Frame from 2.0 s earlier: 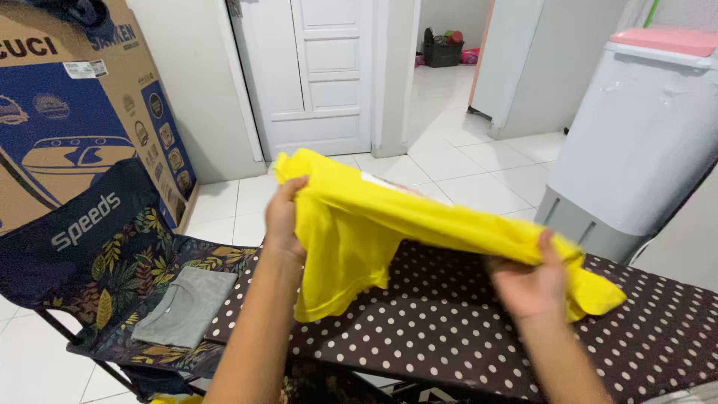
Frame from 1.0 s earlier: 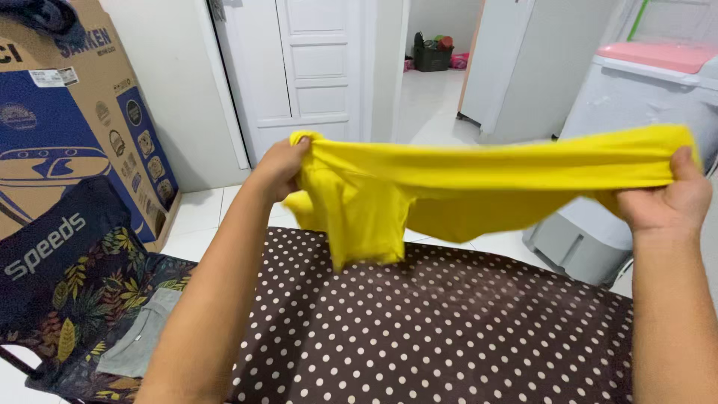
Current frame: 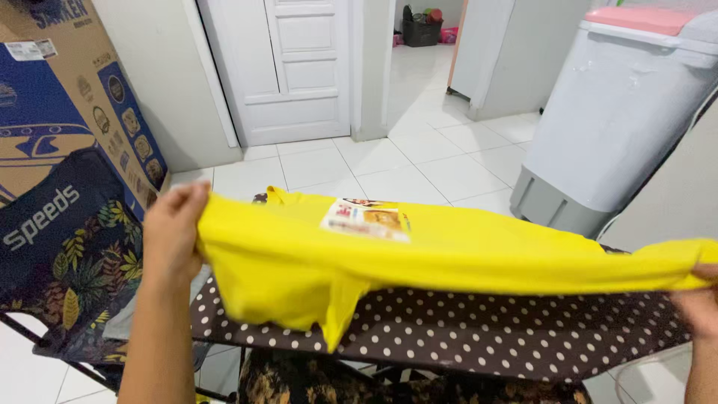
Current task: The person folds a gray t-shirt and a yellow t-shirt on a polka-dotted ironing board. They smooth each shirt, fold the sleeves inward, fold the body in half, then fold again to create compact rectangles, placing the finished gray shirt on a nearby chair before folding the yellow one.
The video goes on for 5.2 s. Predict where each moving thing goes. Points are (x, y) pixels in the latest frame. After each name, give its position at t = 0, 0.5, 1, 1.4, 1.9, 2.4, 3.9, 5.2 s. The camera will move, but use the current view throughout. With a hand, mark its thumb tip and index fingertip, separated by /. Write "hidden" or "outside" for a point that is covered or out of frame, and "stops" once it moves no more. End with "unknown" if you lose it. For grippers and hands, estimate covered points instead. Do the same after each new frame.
yellow t-shirt: (432, 252) (435, 284) (428, 292) (432, 298) (418, 300) (424, 290) (418, 272) (415, 286)
left hand: (200, 193)/(208, 189) (241, 278)/(232, 248) (173, 285)/(176, 259) (210, 298)/(209, 269) (339, 270)/(327, 240) (330, 255)/(318, 231) (259, 189)/(246, 188) (215, 289)/(197, 275)
right hand: (682, 263)/(684, 242) (622, 297)/(658, 293) (644, 314)/(646, 312) (651, 305)/(669, 306) (622, 254)/(639, 265) (475, 234)/(479, 211) (458, 243)/(459, 225) (451, 255)/(452, 233)

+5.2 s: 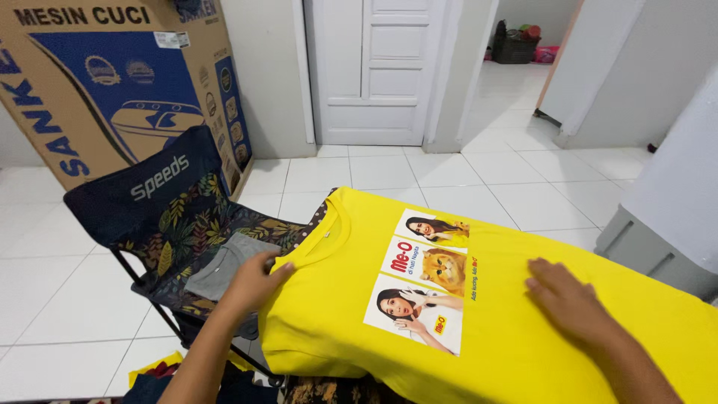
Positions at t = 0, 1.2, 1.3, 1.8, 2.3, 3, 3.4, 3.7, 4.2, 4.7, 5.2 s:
yellow t-shirt: (482, 309) (473, 320) (473, 319) (482, 317) (483, 318) (487, 317) (486, 318) (484, 320) (490, 319) (490, 298) (488, 290)
left hand: (292, 267)/(277, 250) (458, 297)/(444, 258) (457, 296)/(444, 257) (458, 296)/(444, 257) (458, 297)/(443, 259) (459, 298)/(445, 259) (459, 298)/(444, 260) (463, 297)/(447, 261) (462, 297)/(446, 257) (368, 203)/(364, 197) (340, 186)/(335, 181)
right hand: (528, 286)/(531, 262) (687, 370)/(710, 347) (717, 373)/outside (459, 241)/(473, 217) (594, 263)/(617, 254) (522, 292)/(539, 263) (620, 326)/(642, 303) (713, 358)/outside (576, 295)/(592, 274) (502, 236)/(507, 227) (505, 230)/(508, 229)

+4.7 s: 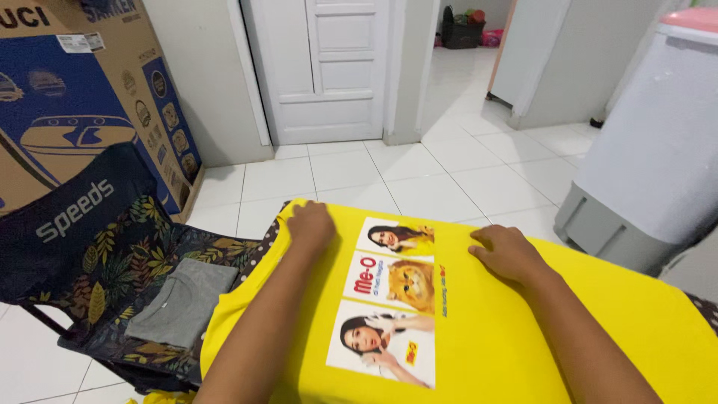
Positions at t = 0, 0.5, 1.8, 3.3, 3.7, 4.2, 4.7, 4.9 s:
yellow t-shirt: (466, 314) (463, 303) (460, 297) (459, 295) (463, 297) (460, 266) (489, 128) (475, 146)
left hand: (326, 221)/(321, 214) (293, 204)/(288, 199) (289, 188)/(292, 177) (284, 187)/(286, 184) (283, 181)/(283, 182) (299, 136)/(306, 142) (317, 36)/(321, 35) (313, 67)/(317, 68)
right hand: (472, 246)/(476, 233) (474, 236)/(477, 235) (499, 226)/(499, 224) (513, 233)/(510, 229) (525, 229)/(525, 228) (568, 185)/(557, 195) (670, 100)/(670, 97) (634, 125)/(633, 130)

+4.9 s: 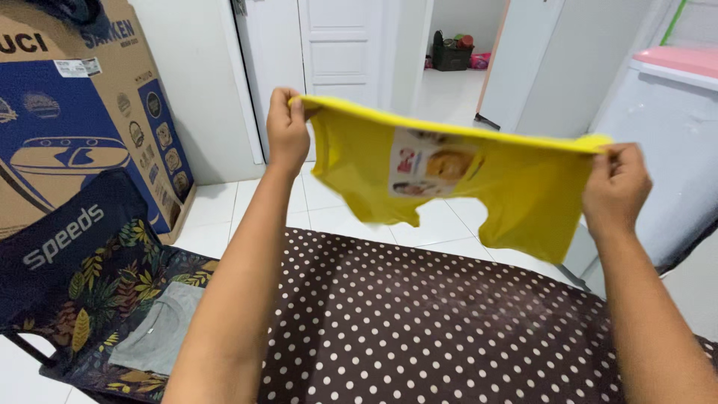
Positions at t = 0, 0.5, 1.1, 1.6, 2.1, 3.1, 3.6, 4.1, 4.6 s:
yellow t-shirt: (454, 174) (434, 213) (407, 302) (398, 315) (404, 318) (438, 329) (425, 326) (422, 329) (434, 333)
left hand: (298, 97)/(302, 99) (270, 135)/(273, 138) (214, 332)/(216, 326) (177, 360)/(178, 350) (361, 349)/(365, 338) (410, 367)/(407, 324) stops
right hand: (601, 156)/(601, 160) (564, 212)/(570, 212) (522, 375)/(527, 368) outside (581, 323)/(579, 310) outside (628, 309)/(653, 331) (619, 306)/(636, 312) (690, 346)/(682, 356)

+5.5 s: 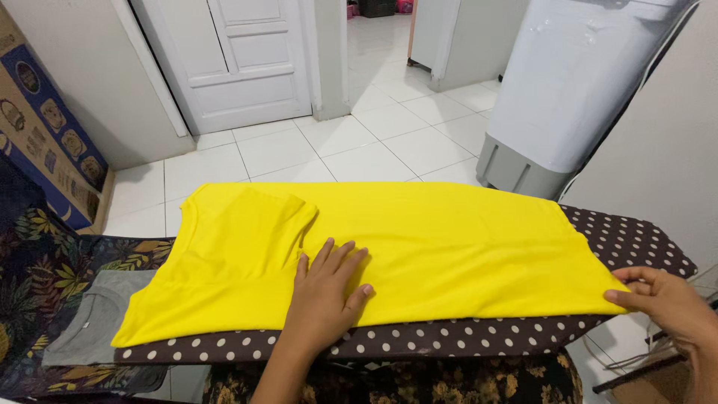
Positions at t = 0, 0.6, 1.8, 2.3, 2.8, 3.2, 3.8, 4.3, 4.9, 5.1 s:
yellow t-shirt: (381, 256) (383, 254) (391, 253) (391, 253) (379, 253) (373, 248) (367, 241) (341, 243) (345, 238) (338, 239)
left hand: (368, 289)/(364, 251) (378, 314)/(363, 253) (434, 303)/(413, 259) (293, 309)/(268, 271) (151, 294)/(140, 299) (154, 294)/(136, 301) (152, 297)/(137, 312) (152, 292)/(138, 313) (157, 301)/(137, 308) (154, 303)/(137, 300)
right hand: (611, 294)/(622, 281) (625, 303)/(634, 284) (452, 271)/(457, 233) (405, 294)/(399, 253) (411, 295)/(404, 253) (404, 277)/(406, 252) (326, 204)/(341, 206) (261, 207)/(232, 194) (267, 178)/(271, 179) (261, 163)/(264, 160)

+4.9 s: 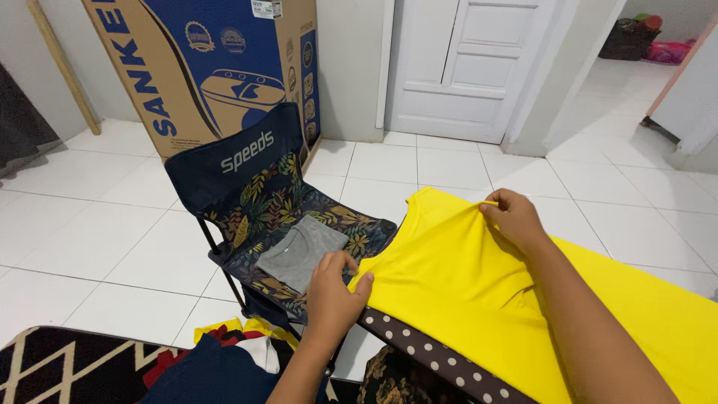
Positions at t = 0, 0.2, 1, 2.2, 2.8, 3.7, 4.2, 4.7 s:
yellow t-shirt: (550, 309) (549, 309) (594, 335) (619, 355) (612, 358) (612, 358) (573, 318) (558, 305)
left hand: (367, 276)/(350, 274) (366, 278)/(354, 268) (366, 279)/(355, 270) (383, 286)/(390, 273) (594, 403)/(585, 346) (536, 263)/(522, 241) (436, 183)/(415, 186) (436, 189)/(425, 197)
right hand: (483, 206)/(486, 208) (500, 194)/(502, 192) (552, 383)/(545, 370) (566, 269)/(564, 259) outside/(684, 391) outside (650, 274)/(650, 286) (653, 290)/(650, 300)

